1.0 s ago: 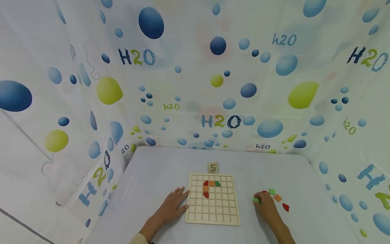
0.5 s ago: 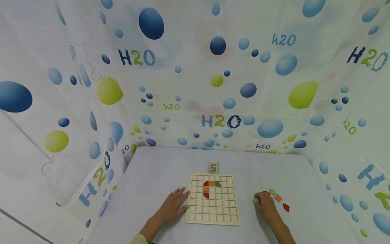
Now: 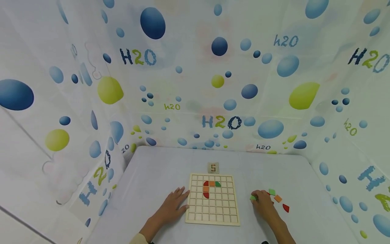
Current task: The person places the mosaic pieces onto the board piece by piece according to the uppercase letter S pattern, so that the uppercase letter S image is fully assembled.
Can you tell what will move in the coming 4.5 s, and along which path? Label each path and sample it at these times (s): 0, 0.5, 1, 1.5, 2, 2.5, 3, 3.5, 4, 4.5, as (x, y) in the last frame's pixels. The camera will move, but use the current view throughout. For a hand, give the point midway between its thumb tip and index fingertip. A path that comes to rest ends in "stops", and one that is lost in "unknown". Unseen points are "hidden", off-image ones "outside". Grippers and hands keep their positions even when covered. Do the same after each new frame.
light green square tile: (253, 198) (236, 190) (216, 193) (213, 196) stops
right hand: (247, 199) (230, 191) (209, 194) (207, 198) (207, 197) (207, 197) (226, 191) (256, 192) stops

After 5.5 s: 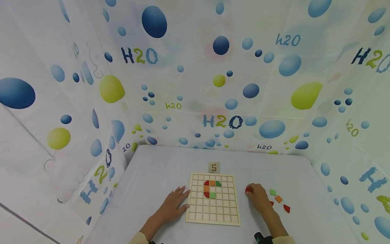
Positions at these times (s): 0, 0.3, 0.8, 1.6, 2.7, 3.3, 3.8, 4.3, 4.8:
red quarter-circle tile: (249, 190) (235, 189) (222, 194) (219, 196) stops
right hand: (243, 191) (229, 190) (215, 196) (212, 198) (259, 192) (278, 200) (272, 195) stops

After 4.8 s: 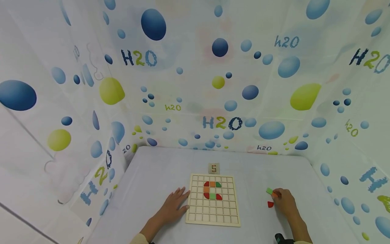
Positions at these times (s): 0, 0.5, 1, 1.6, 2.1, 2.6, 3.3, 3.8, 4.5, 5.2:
orange square tile: (274, 195) (270, 195) (249, 192) (221, 198) (220, 202) stops
right hand: (269, 194) (265, 193) (243, 191) (215, 199) (214, 206) (213, 207) (214, 205) (236, 195) (262, 204) (257, 204)

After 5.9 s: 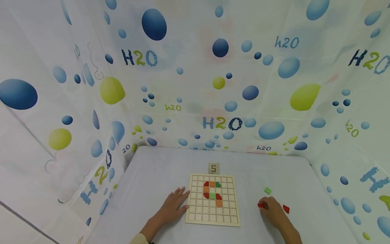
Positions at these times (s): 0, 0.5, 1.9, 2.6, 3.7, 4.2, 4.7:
red quarter-circle tile: (261, 205) (257, 203) (254, 206) (230, 206) (218, 210) stops
right hand: (254, 207) (249, 204) (246, 208) (222, 208) (214, 212) (215, 212) (243, 190)

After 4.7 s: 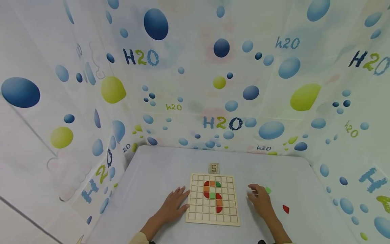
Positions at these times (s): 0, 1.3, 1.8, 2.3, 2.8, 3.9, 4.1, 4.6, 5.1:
light green square tile: (268, 190) (267, 191) (266, 191) (263, 191) (246, 190) (213, 206) (212, 208) (211, 209) hidden
right hand: (244, 190) (260, 189) (260, 190) (256, 190) (240, 191) (205, 209) (204, 211) stops

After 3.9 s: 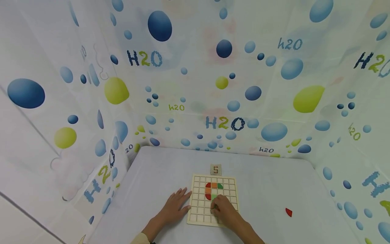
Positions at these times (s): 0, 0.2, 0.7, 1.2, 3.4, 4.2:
right hand: (206, 211) (206, 213) (205, 212) (205, 213) (282, 208) (282, 213)

